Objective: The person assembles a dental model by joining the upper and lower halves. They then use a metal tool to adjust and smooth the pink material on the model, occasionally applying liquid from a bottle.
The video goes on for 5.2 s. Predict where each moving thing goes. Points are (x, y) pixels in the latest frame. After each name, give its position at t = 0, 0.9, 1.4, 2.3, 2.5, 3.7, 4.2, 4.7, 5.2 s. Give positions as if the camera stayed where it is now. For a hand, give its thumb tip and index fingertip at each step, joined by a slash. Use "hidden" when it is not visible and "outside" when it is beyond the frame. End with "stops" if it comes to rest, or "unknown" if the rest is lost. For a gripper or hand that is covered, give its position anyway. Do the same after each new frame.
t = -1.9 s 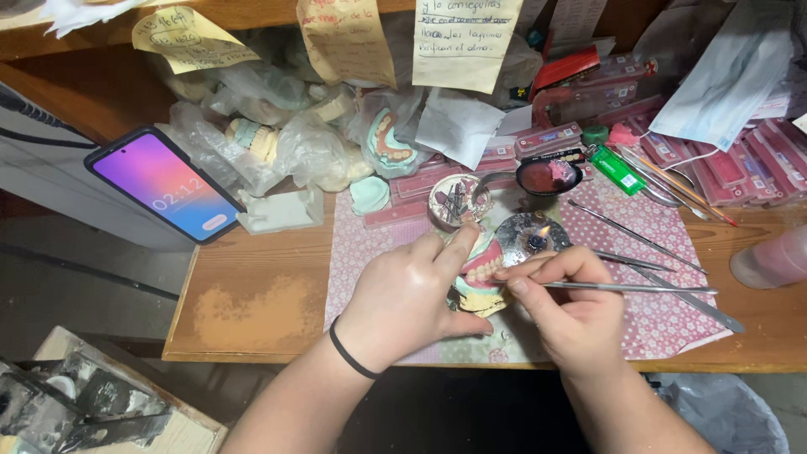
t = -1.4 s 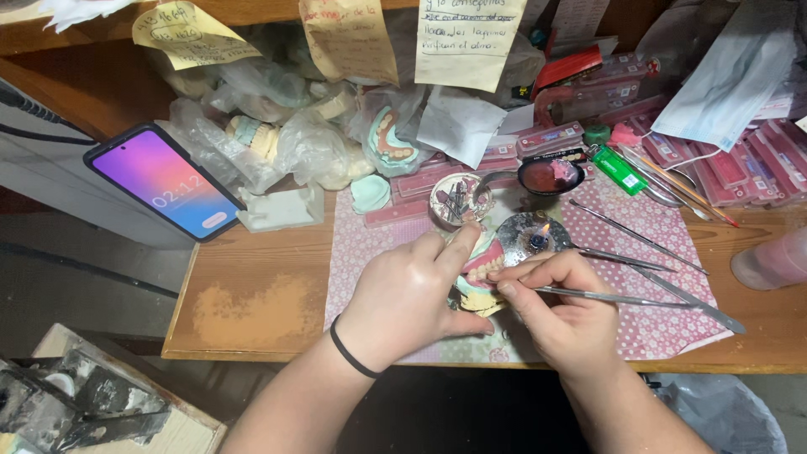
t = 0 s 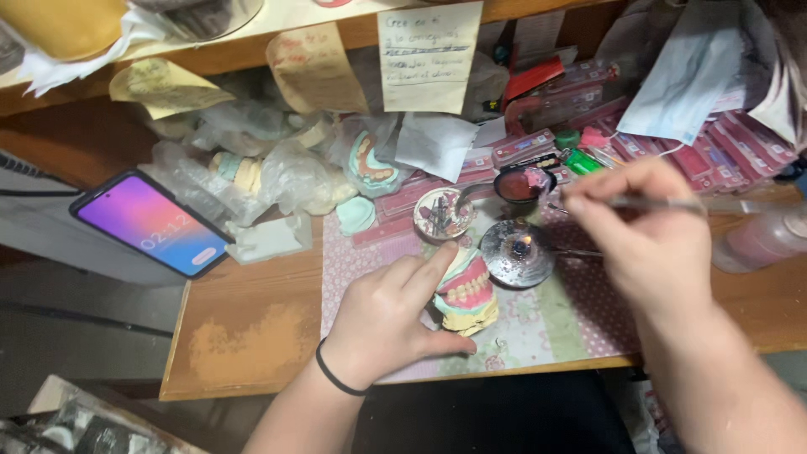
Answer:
dental model with pink gums: (465, 291) (464, 291) (466, 289) (465, 289) (465, 288) (466, 293) (479, 311) (457, 299) (460, 308)
metal wax carving tool: (630, 203) (661, 212) (592, 296) (588, 288) (589, 288) (639, 131) (690, 263) (762, 286) (666, 350)
plastic bottle of pink liquid: (763, 238) (763, 238) (763, 238) (763, 238) (763, 238) (763, 238) (763, 238) (759, 240) (627, 294)
left hand: (474, 355)/(450, 249) (474, 354)/(449, 251) (478, 350)/(451, 250) (477, 352)/(452, 250) (477, 351)/(452, 250) (475, 357)/(452, 256) (488, 362)/(461, 270) (462, 351)/(430, 258) (462, 361)/(442, 269)
right hand: (568, 201)/(594, 197) (589, 211)/(612, 208) (518, 294)/(540, 293) (517, 300)/(541, 293) (518, 299)/(540, 293) (570, 157)/(590, 151) (656, 211)/(625, 206) (717, 251)/(760, 229) (607, 328)/(640, 279)

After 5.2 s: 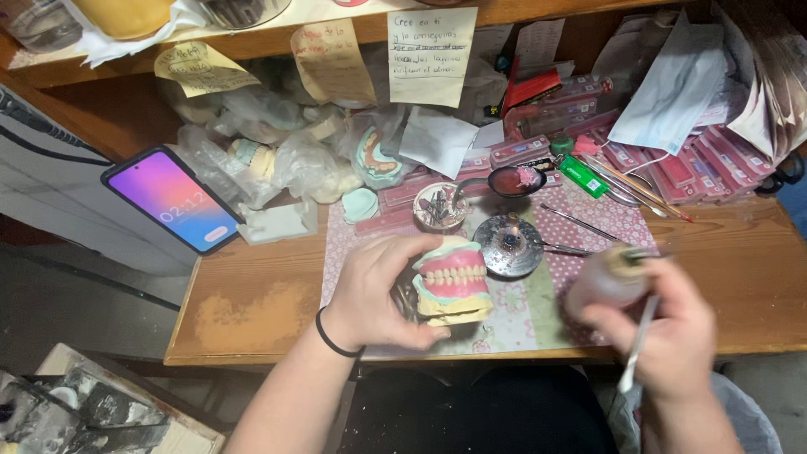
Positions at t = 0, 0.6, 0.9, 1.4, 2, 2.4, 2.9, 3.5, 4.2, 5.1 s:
dental model with pink gums: (450, 280) (452, 299) (451, 302) (450, 302) (442, 298) (432, 288) (426, 281) (449, 275) (451, 277) (453, 269)
metal wax carving tool: (641, 334) (572, 330) (571, 334) (569, 337) (561, 340) (553, 341) (541, 333) (583, 318) (560, 319) (557, 335)
plastic bottle of pink liquid: (608, 284) (529, 309) (528, 314) (526, 316) (519, 320) (510, 322) (503, 313) (540, 291) (514, 302) (514, 313)
left hand: (449, 328)/(436, 244) (440, 341)/(448, 255) (431, 341)/(446, 258) (425, 337)/(443, 255) (407, 323)/(432, 248) (394, 313)/(421, 238) (387, 303)/(417, 230) (443, 334)/(422, 239) (453, 332)/(436, 234) (455, 323)/(440, 245)
right hand: (588, 313)/(620, 269) (517, 340)/(532, 280) (515, 344)/(532, 285) (512, 346)/(527, 284) (505, 349)/(522, 289) (497, 355)/(513, 292) (488, 341)/(510, 285) (525, 328)/(545, 263) (503, 338)/(517, 272) (504, 343)/(514, 290)

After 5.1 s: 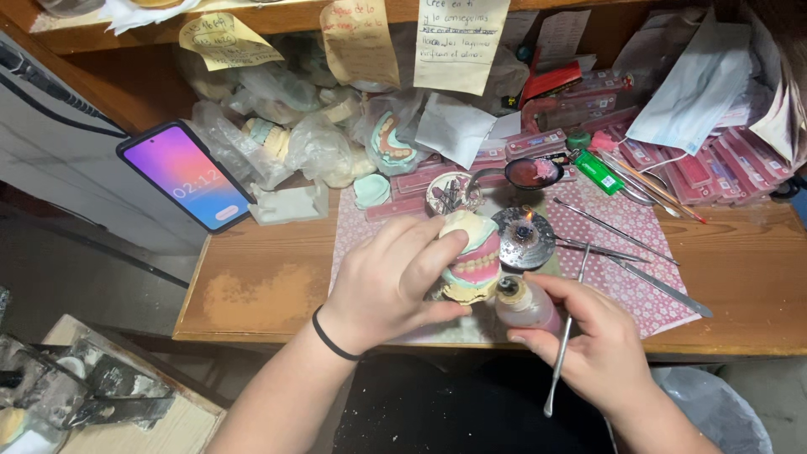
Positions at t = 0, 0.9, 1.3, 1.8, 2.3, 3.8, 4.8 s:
dental model with pink gums: (470, 260) (483, 271) (484, 271) (472, 260) (467, 258) stops
metal wax carving tool: (567, 330) (715, 296) (756, 294) (736, 322) (579, 296) (554, 302) (564, 314)
plastic bottle of pink liquid: (526, 306) (676, 260) (747, 251) stops
left hand: (470, 314)/(458, 235) (482, 325)/(450, 246) (485, 321)/(458, 234) (479, 310)/(451, 227) stops
right hand: (513, 336)/(526, 284) (655, 279)/(696, 245) (718, 262)/(774, 241) (702, 288)/(671, 274) (529, 279)/(548, 280) (519, 292)/(542, 298) (514, 292)/(532, 300)

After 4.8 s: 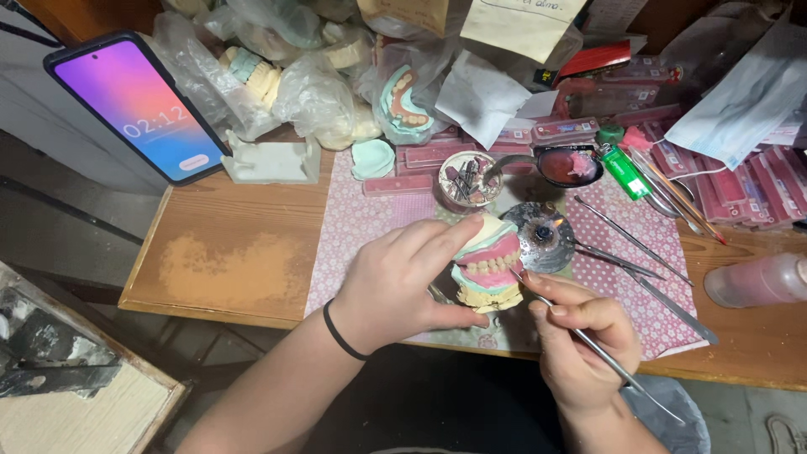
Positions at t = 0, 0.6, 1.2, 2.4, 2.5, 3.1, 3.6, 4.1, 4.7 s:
metal wax carving tool: (595, 344) (594, 347) (560, 364) (531, 372) (531, 371) (564, 360) (574, 362) (538, 370) (528, 368)
right hand: (537, 308)/(559, 321) (535, 313)/(560, 324) (515, 315)/(529, 330) (495, 324)/(508, 331) (494, 321)/(509, 333) (514, 316)/(531, 331) (512, 315)/(537, 332) (493, 319)/(510, 334) (491, 328)/(503, 331)

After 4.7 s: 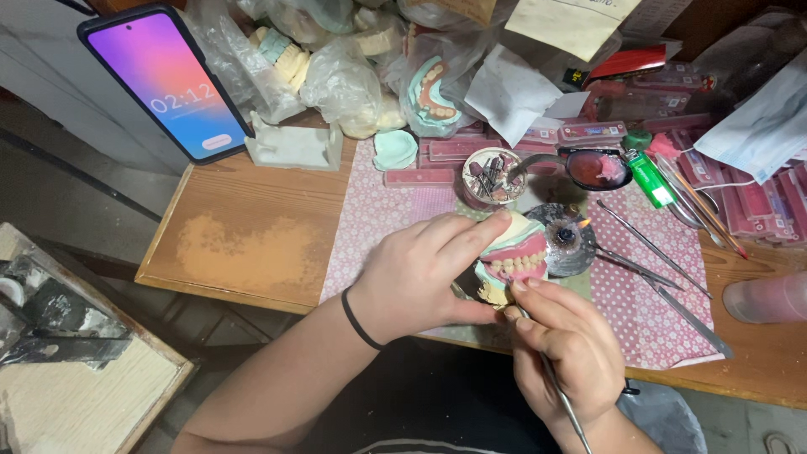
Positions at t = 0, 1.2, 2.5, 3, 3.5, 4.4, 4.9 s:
metal wax carving tool: (549, 368) (539, 369) (642, 316) (643, 310) (641, 300) (630, 309) (632, 312)
right hand: (512, 325)/(525, 329) (496, 319)/(509, 322) (571, 294)/(599, 298) (576, 289)/(602, 291) (585, 287)/(607, 287) (570, 290)/(598, 293) (569, 296)/(596, 301)

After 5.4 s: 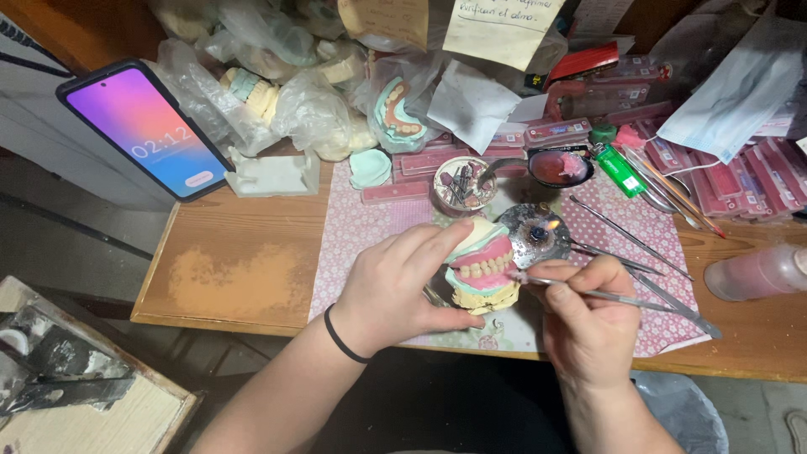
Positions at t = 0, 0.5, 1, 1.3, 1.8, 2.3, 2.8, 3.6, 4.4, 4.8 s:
metal wax carving tool: (603, 294) (685, 158) (684, 115) (694, 119) (658, 163) (801, 202) outside (574, 345) (552, 366) (600, 335)
plastic bottle of pink liquid: (759, 272) (759, 272) (759, 272) (759, 272) (759, 272) (759, 272) (791, 279) (534, 324) (511, 335) (561, 313)
left hand: (484, 325)/(466, 226) (486, 328)/(467, 228) (486, 327)/(467, 229) (485, 328)/(466, 228) (484, 329)/(466, 228) (481, 326)/(462, 226) (478, 336)/(453, 235) (463, 331)/(452, 234) (455, 330)/(449, 232) (485, 340)/(458, 223)
right hand: (553, 291)/(575, 287) (617, 164)/(650, 164) (607, 138)/(634, 143) (614, 139)/(646, 137) (608, 130)/(601, 155) (771, 156)/(707, 141) (766, 276)/outside (513, 349)/(546, 288) (495, 360)/(517, 304) (544, 336)/(568, 281)

